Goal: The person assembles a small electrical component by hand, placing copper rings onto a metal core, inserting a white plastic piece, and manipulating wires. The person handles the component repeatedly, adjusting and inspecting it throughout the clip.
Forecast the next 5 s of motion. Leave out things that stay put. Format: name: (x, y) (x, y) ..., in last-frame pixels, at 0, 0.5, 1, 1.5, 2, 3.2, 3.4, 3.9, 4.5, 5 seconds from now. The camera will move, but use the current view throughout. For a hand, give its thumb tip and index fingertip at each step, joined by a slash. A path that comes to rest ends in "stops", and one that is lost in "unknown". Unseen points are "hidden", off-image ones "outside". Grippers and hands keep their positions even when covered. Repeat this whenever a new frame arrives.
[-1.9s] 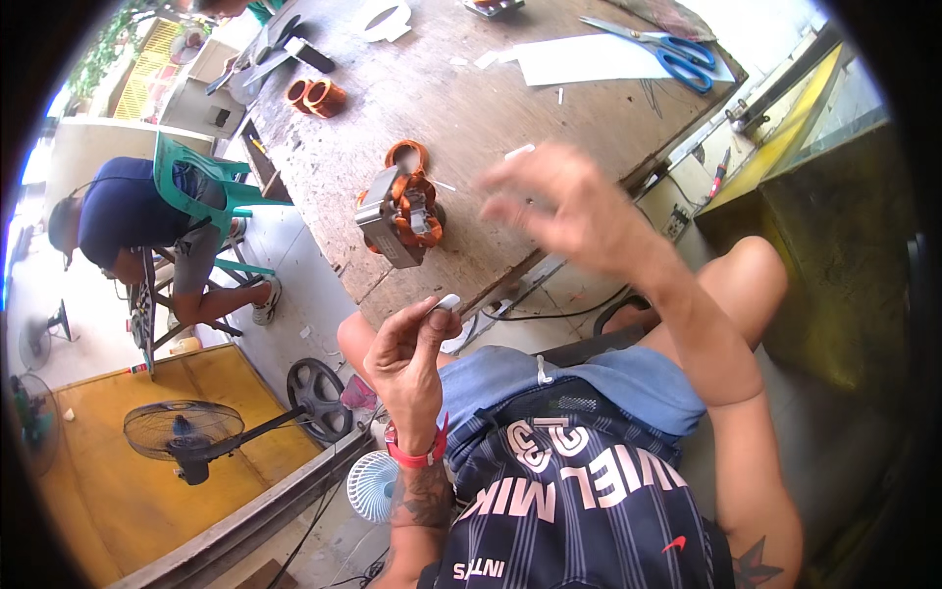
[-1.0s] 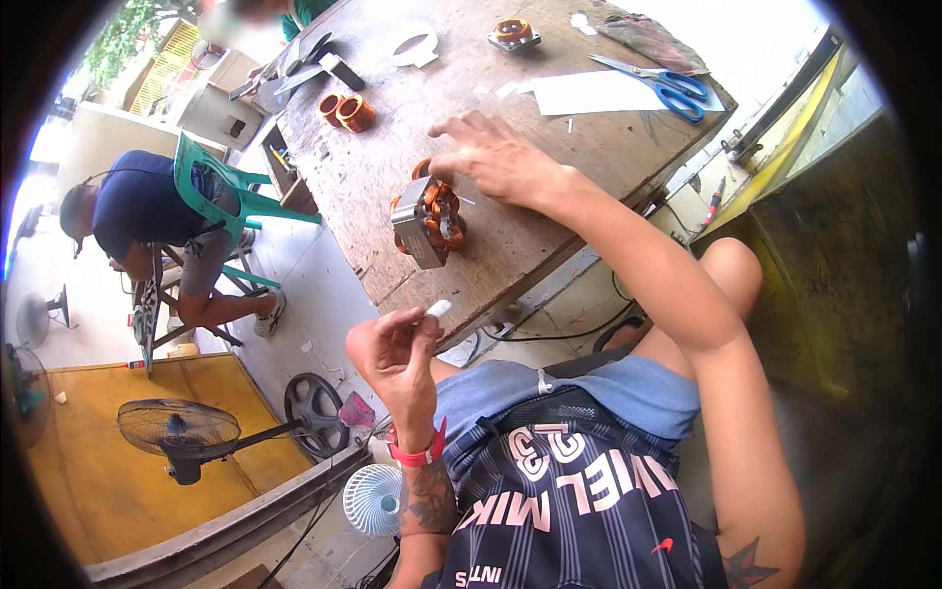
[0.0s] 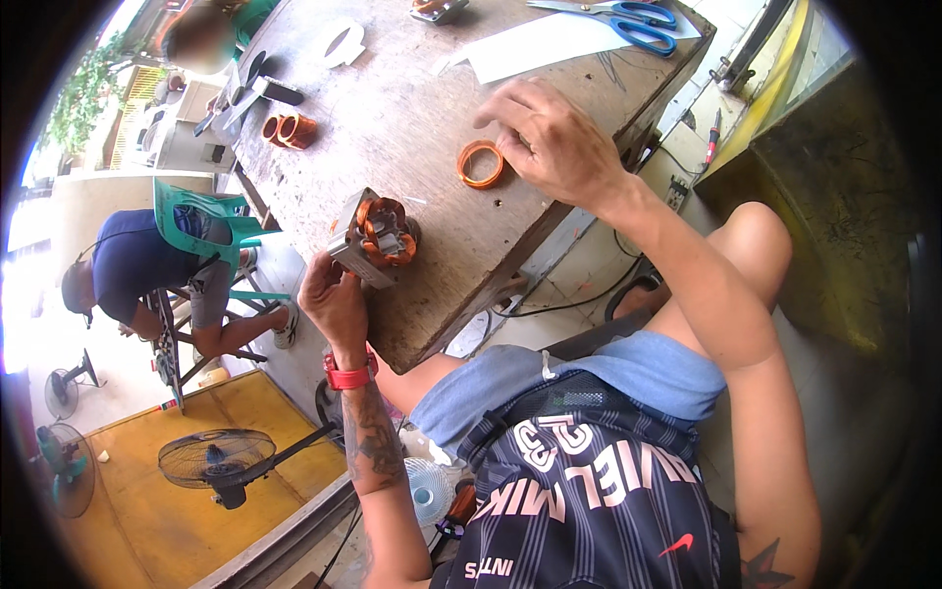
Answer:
metal stator core with copper windings: (375, 236) (374, 236) (371, 257) (377, 256) (348, 233) stops
copper wire coil ring: (480, 163) (480, 163) (480, 163) (480, 163) (480, 163) (411, 218) (406, 223) (407, 234) (396, 243) (401, 252)
left hand: (353, 258)/(345, 242) (341, 258)/(318, 237) (405, 172)/(405, 181) (436, 170)/(409, 204) (299, 140)/(285, 128) (406, 201)/(410, 165) (409, 206)/(415, 179) (402, 215)/(413, 191) (423, 280)/(381, 259) (418, 270)/(362, 238)
right hand: (497, 136)/(486, 121) (486, 142)/(462, 125) (520, 179)/(503, 159) (529, 187)/(512, 159) (496, 167)/(481, 157) (440, 192)/(443, 174) (425, 230)/(435, 221) (439, 255)/(427, 234) (432, 256)/(417, 245) (448, 272)/(437, 249)

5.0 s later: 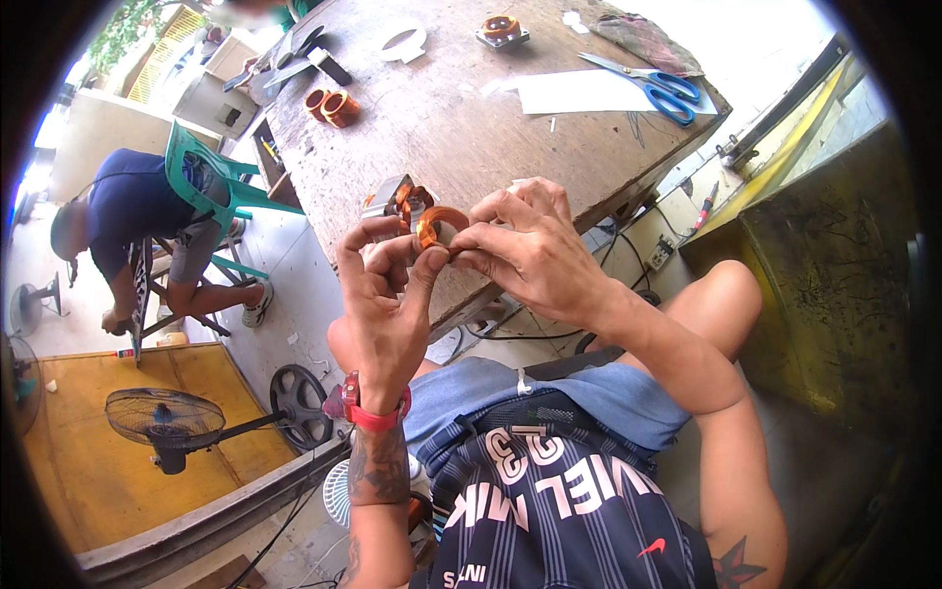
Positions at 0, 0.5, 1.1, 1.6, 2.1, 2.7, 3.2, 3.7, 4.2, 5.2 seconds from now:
metal stator core with copper windings: (399, 202) (399, 202) (399, 202) (399, 202) (399, 224) (396, 229) stops
copper wire coil ring: (442, 231) (447, 238) (455, 260) (495, 214) (466, 220) (463, 224) (461, 224) (424, 219) hidden hidden
left hand: (438, 258)/(393, 218) (426, 234)/(425, 207) (420, 251)/(425, 233) (505, 260)/(440, 205) (355, 255)/(362, 242) (356, 255)/(371, 239) (374, 239)/(380, 225) (380, 245)/(384, 233) (384, 245)/(386, 226) (372, 257)/(373, 228)
right hand: (465, 266)/(459, 244) (466, 263)/(455, 240) (480, 280)/(463, 268) (506, 235)/(491, 220) (481, 244)/(471, 229) (478, 245)/(475, 231) (478, 245)/(475, 232) (455, 247)/(437, 229) (456, 240)/(451, 230) (429, 233)/(422, 219)

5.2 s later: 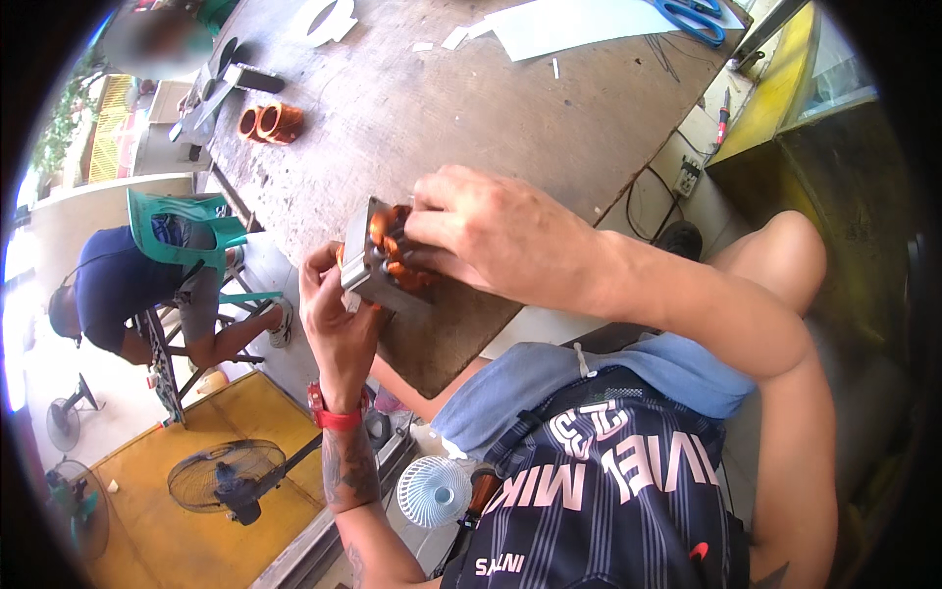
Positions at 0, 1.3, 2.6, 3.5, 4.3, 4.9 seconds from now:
metal stator core with copper windings: (384, 258) (388, 234) (396, 220) (391, 245) stops
folded white plastic strip: hidden hidden hidden hidden (583, 326) (559, 347)
left hand: (375, 282)/(365, 251) (361, 254)/(347, 219) (370, 240)/(373, 217) (522, 74)/(468, 32) (559, 341)/(550, 313) (565, 367)/(547, 325)
right hand: (433, 252)/(419, 235) (417, 212)/(412, 205) (425, 180)/(438, 151) (642, 163)/(629, 140) (597, 332)/(586, 305) (570, 355)/(568, 332)

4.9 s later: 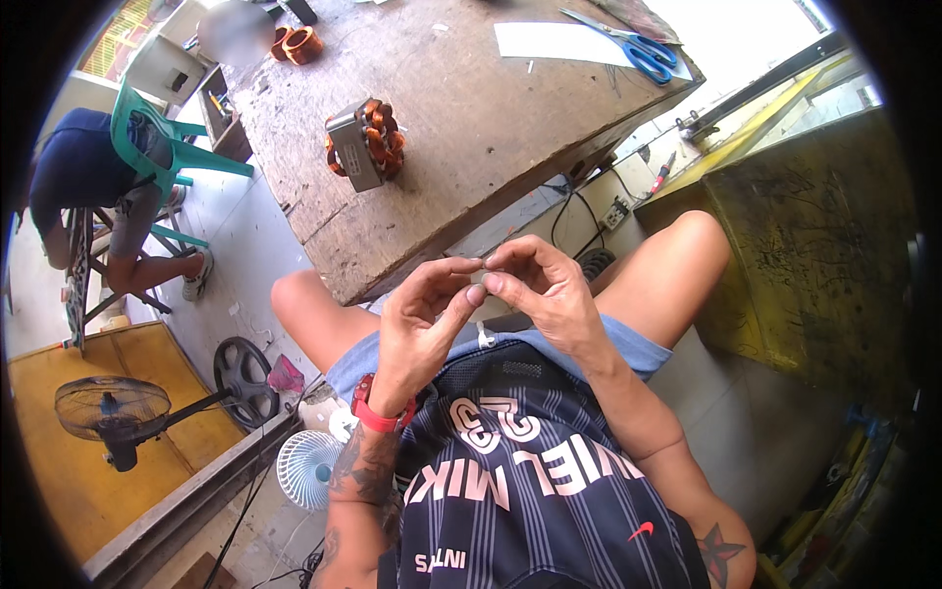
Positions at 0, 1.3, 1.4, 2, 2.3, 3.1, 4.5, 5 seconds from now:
metal stator core with copper windings: (365, 144) (365, 144) (365, 144) (365, 144) (365, 144) (362, 161) stops
folded white plastic strip: (478, 275) (473, 293) (472, 286) (496, 173) (513, 149) hidden hidden hidden
left hand: (481, 294)/(470, 257) (460, 306)/(451, 288) (458, 303)/(451, 287) (331, 210)/(318, 190) (347, 196)/(333, 178) (369, 235)/(334, 177) (362, 211)/(343, 173) (357, 219)/(341, 178)
right hand: (488, 281)/(489, 262) (478, 297)/(481, 279) (476, 295)/(480, 278) (503, 190)/(508, 172) (514, 160)/(516, 144) (395, 180)/(410, 155) (443, 175)/(409, 145) (431, 191)/(407, 160)

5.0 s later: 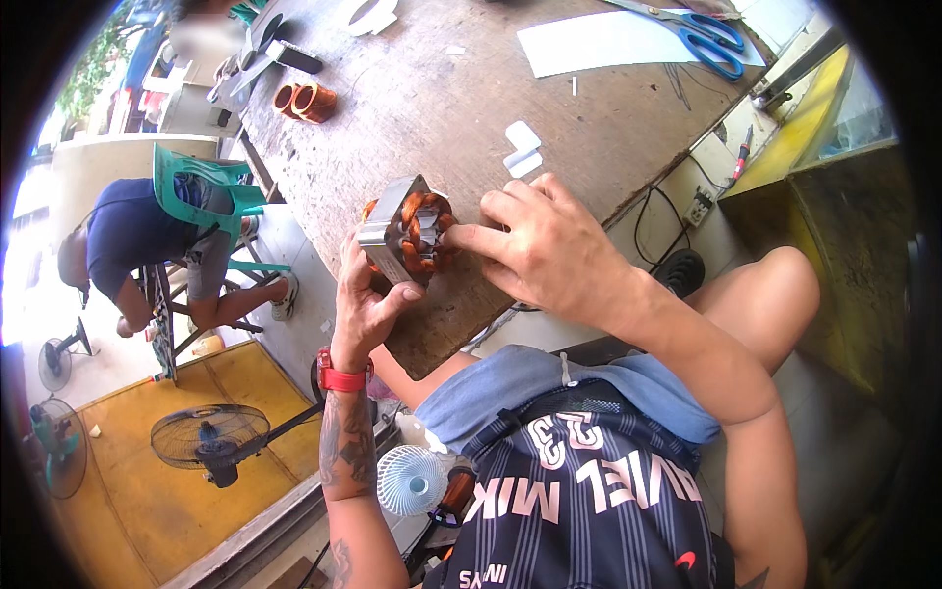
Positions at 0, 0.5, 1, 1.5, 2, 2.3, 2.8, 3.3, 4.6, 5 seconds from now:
folded white plastic strip: hidden hidden hidden hidden hidden hidden (400, 266) (433, 346) hidden hidden
left hand: (418, 290)/(396, 237) (430, 298)/(405, 244) (434, 300)/(407, 249) (433, 300)/(397, 239) (437, 300)/(389, 232) (453, 281)/(397, 233) (408, 286)/(396, 267) (437, 354)/(435, 337) (403, 227)/(403, 199) (380, 228)/(379, 207)
right hand: (487, 259)/(453, 232) (473, 259)/(461, 232) (468, 263)/(458, 237) (464, 251)/(452, 230) (476, 267)/(444, 244) (489, 248)/(452, 225) (670, 126)/(668, 110) (476, 369)/(437, 357) (446, 218)/(448, 183) (438, 220)/(446, 182)

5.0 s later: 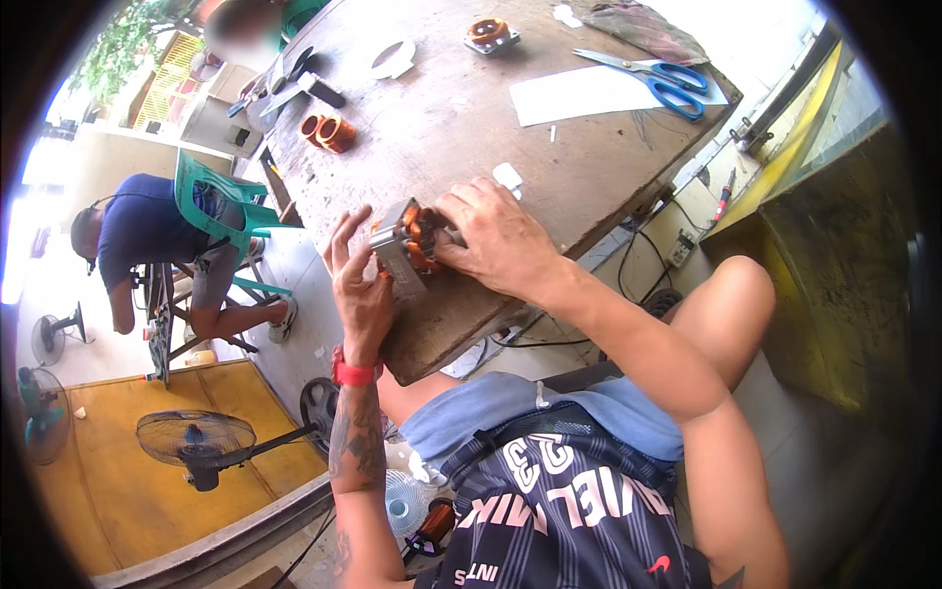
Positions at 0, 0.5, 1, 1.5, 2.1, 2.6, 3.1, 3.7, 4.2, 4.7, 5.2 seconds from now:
bunch of white plastic pieces: (508, 180) (508, 180) (508, 180) (508, 180) (508, 180) (508, 180) (508, 180) (508, 180) (483, 160) (450, 140) (450, 140)
left hand: (384, 250)/(384, 231) (384, 252)/(378, 223) (413, 249)/(404, 201) (416, 241)/(404, 194) (418, 242)/(407, 194) (416, 244)/(408, 195) (410, 239)/(409, 196) (412, 253)/(408, 211) (393, 169)/(401, 155) (360, 229)/(379, 214) (374, 218)/(375, 191)
right hand: (434, 244)/(443, 213) (434, 240)/(440, 212) (431, 242)/(442, 211) (459, 240)/(455, 216) (450, 246)/(448, 227) (466, 249)/(450, 225) (483, 255)/(440, 237) (478, 260)/(442, 236) (489, 205)/(486, 173) (521, 199)/(529, 188) (501, 245)/(506, 165)

